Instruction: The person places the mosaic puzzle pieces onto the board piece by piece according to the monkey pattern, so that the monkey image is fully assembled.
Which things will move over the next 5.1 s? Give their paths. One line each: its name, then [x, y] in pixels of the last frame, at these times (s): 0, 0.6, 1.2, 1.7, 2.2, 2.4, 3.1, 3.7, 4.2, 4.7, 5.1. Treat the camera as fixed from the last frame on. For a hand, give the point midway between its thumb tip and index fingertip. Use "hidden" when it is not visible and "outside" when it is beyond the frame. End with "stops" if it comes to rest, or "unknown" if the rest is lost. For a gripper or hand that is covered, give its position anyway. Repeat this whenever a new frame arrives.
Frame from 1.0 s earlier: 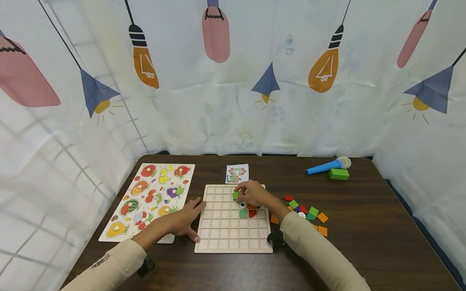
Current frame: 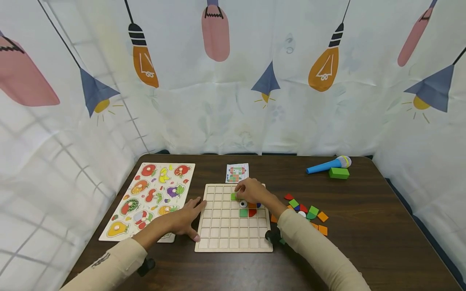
light green square tile: [293, 203] [293, 203] [293, 203] [293, 203] [293, 203] [293, 202] [292, 199] [271, 192] [251, 193] [239, 195] [230, 196]
right hand: [228, 195] [256, 189] [284, 202] [288, 204] [288, 204] [288, 205] [285, 201] [262, 195] [244, 195] [231, 197] [222, 198]

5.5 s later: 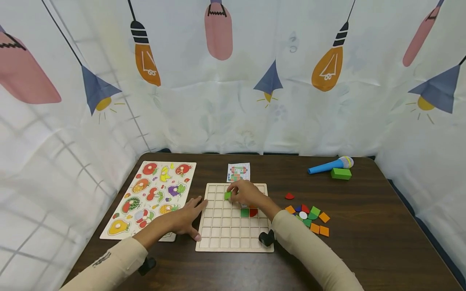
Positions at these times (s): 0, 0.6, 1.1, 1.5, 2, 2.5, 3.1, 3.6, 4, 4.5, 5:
right hand: [220, 198] [220, 198] [222, 198] [222, 198] [225, 194] [251, 194] [281, 194] [284, 197] [283, 198] [284, 199] [278, 195]

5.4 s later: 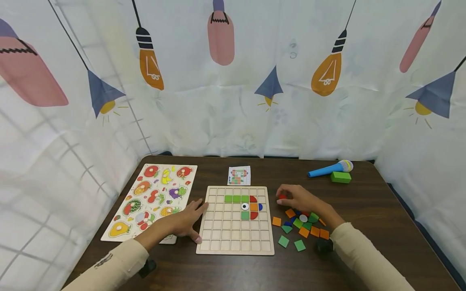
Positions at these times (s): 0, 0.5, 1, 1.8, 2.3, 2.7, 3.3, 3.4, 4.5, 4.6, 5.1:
red quarter-circle tile: [282, 196] [270, 200] [263, 198] [254, 197] [247, 198] [244, 199] [234, 197] [232, 198] [221, 198] stops
right hand: [271, 202] [259, 205] [251, 203] [242, 203] [235, 203] [233, 203] [224, 201] [222, 201] [213, 201] stops

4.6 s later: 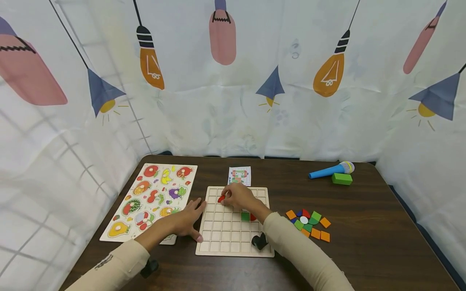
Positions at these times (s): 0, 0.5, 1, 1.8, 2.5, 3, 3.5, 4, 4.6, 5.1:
right hand: [213, 201] [212, 202] [214, 200] [240, 194] [261, 199] [278, 204] [285, 213] [285, 217] [282, 216] [281, 216]

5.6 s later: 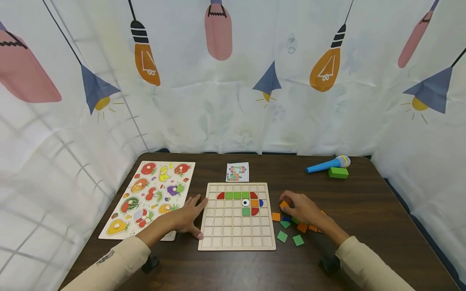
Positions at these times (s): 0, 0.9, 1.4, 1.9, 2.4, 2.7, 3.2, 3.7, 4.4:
orange square tile: [284, 205] [258, 201] [244, 202] [231, 204] [223, 203] stops
right hand: [275, 207] [248, 204] [234, 207] [222, 207] [215, 207] [212, 207] [212, 206] [231, 203] [276, 217]

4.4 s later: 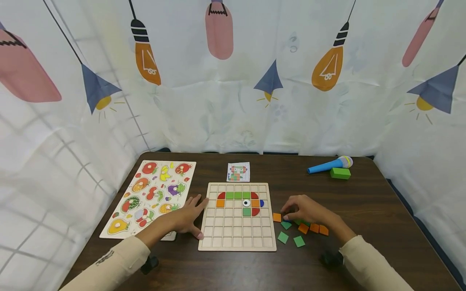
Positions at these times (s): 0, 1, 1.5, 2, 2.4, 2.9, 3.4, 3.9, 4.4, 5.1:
blue semicircle tile: [286, 219] [285, 217] [277, 204] [234, 197] [218, 201] [214, 202] stops
right hand: [276, 218] [280, 221] [268, 209] [224, 201] [209, 203] [205, 206] [205, 205] [232, 197] [281, 203] [299, 207]

